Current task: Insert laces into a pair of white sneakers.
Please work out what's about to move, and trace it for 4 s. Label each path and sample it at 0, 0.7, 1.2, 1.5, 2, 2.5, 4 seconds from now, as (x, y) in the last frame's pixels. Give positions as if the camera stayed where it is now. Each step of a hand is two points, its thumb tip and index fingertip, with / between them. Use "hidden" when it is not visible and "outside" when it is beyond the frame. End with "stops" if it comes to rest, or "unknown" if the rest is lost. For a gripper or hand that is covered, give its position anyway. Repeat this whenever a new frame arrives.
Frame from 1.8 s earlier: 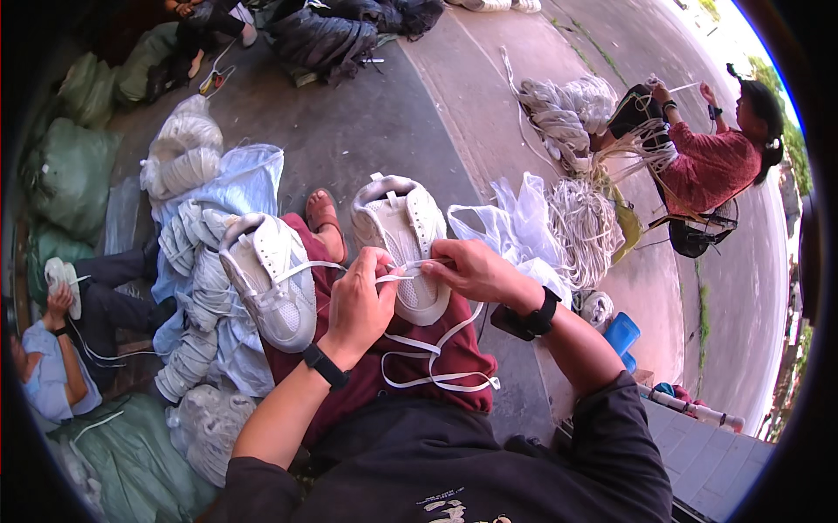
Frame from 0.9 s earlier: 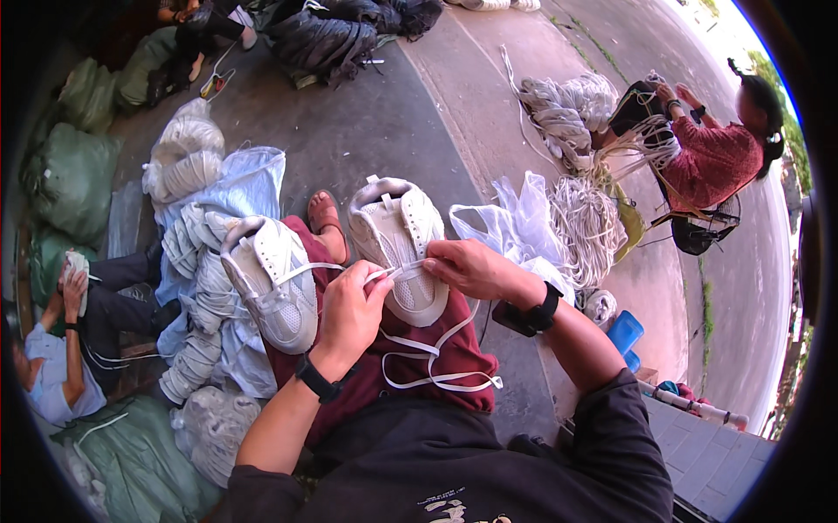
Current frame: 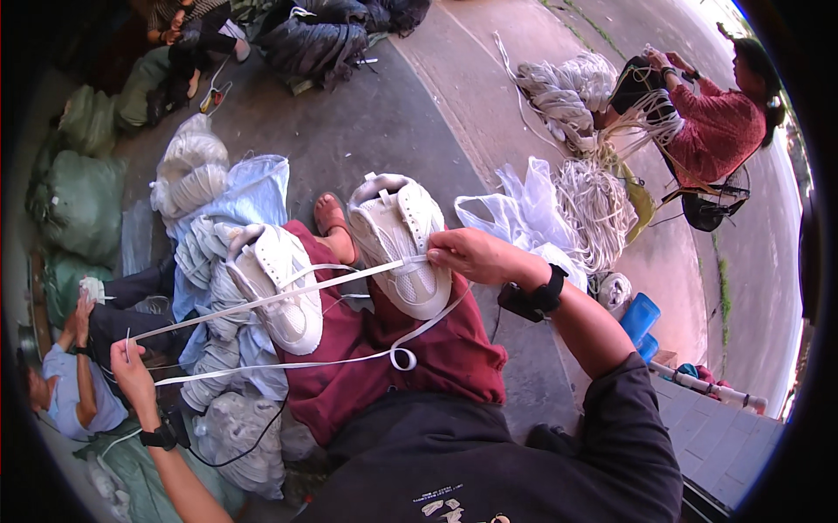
white shoelace: (399, 264) (400, 264) (401, 264) (405, 263) (403, 263) (409, 259) (369, 272)
left hand: (133, 337)/(136, 343) (117, 348)/(120, 344) (124, 355)/(128, 353) (118, 363)/(119, 360) (107, 356)/(113, 348) (108, 359)/(114, 350) (85, 346)/(89, 340)
right hand: (433, 253)/(443, 259) (443, 267)/(446, 264) (438, 246)/(446, 250) (433, 253)/(449, 253) (453, 261)/(456, 258) (430, 242)/(437, 228) (385, 268)/(380, 256)

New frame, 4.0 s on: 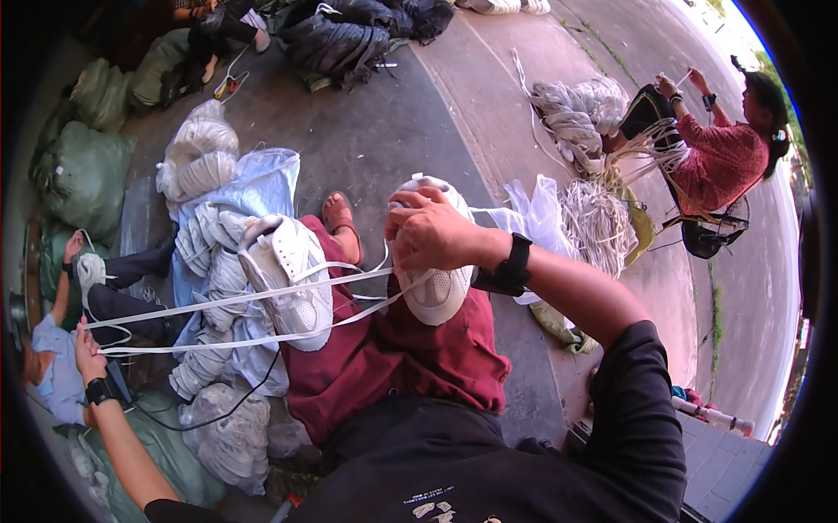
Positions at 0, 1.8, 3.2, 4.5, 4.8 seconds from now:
white shoelace: (380, 273) (394, 271) (394, 263) (395, 261) (410, 266)
white sneaker: (433, 261) (451, 264) (445, 273) (449, 265) (444, 249)
right hand: (411, 267)/(407, 256) (430, 261)/(425, 254) (416, 270)/(413, 265) (427, 260)/(423, 254) (427, 279)/(425, 243)

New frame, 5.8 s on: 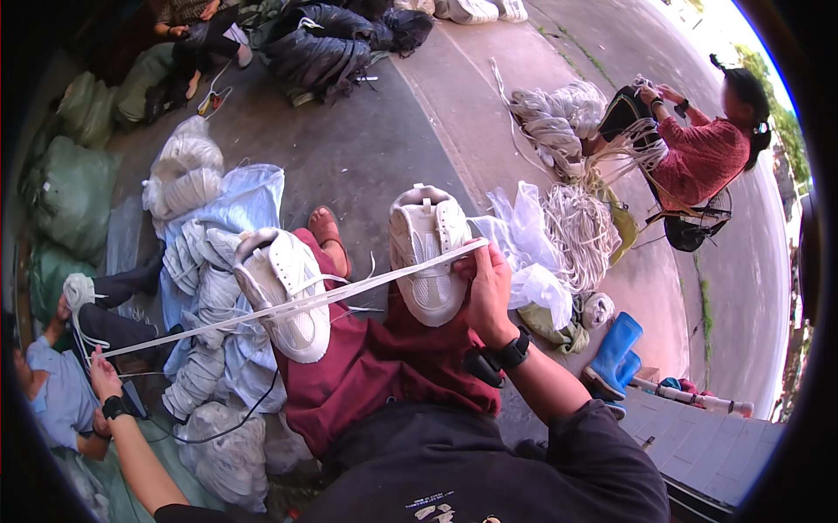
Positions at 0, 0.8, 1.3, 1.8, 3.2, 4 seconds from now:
white shoelace: (426, 264) (421, 267) (431, 270) (438, 280) (413, 303) (430, 307)
left hand: (97, 349)/(96, 343) (89, 339)/(93, 333) (76, 322)/(77, 315) (74, 317)/(73, 312) (71, 311)/(73, 301) (62, 310)/(64, 303)
right hand: (485, 238)/(467, 243) (534, 237)/(521, 233) (652, 241)/(631, 234) (686, 257)/(674, 249) (702, 240)/(692, 234) (724, 244)/(718, 238)

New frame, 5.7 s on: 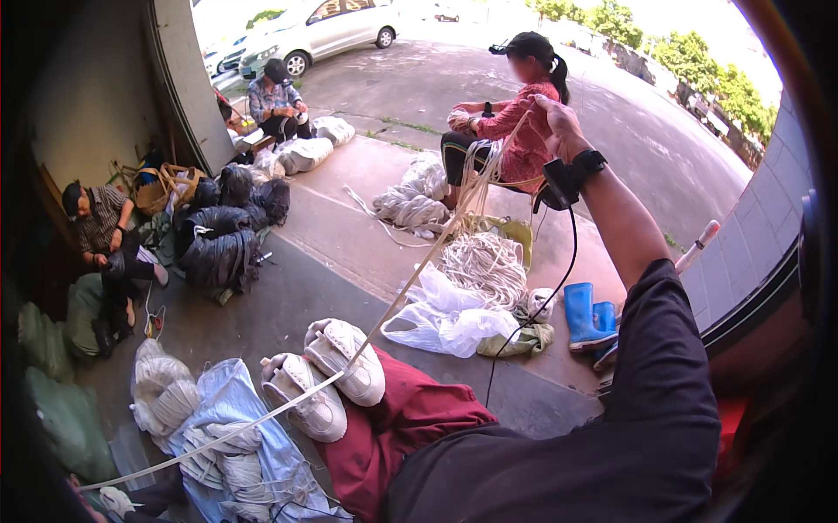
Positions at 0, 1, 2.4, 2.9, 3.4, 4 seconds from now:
white shoelace: (347, 369) (366, 394) (389, 433) (359, 412) (352, 410) (361, 420)
right hand: (541, 92)/(534, 93) outside unknown

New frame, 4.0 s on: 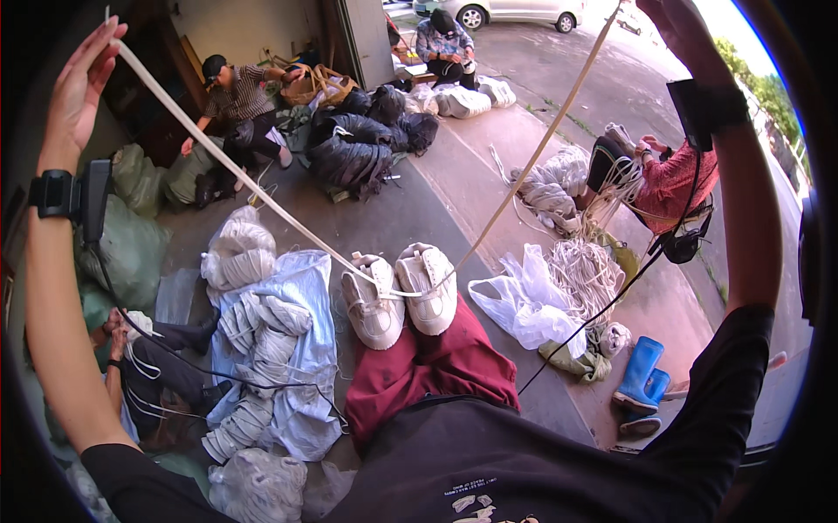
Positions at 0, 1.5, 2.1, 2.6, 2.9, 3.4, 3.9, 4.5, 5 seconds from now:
white shoelace: (426, 293) (418, 305) (411, 303) (421, 295) (453, 302) (402, 87) (397, 48) (416, 13) (417, 19)
left hand: (107, 31)/(117, 17) (67, 208)/(71, 202) (78, 220)/(83, 213) (83, 59)/(94, 51) unknown
right hand: outside (718, 94)/(708, 92) (725, 117)/(718, 112) outside unknown

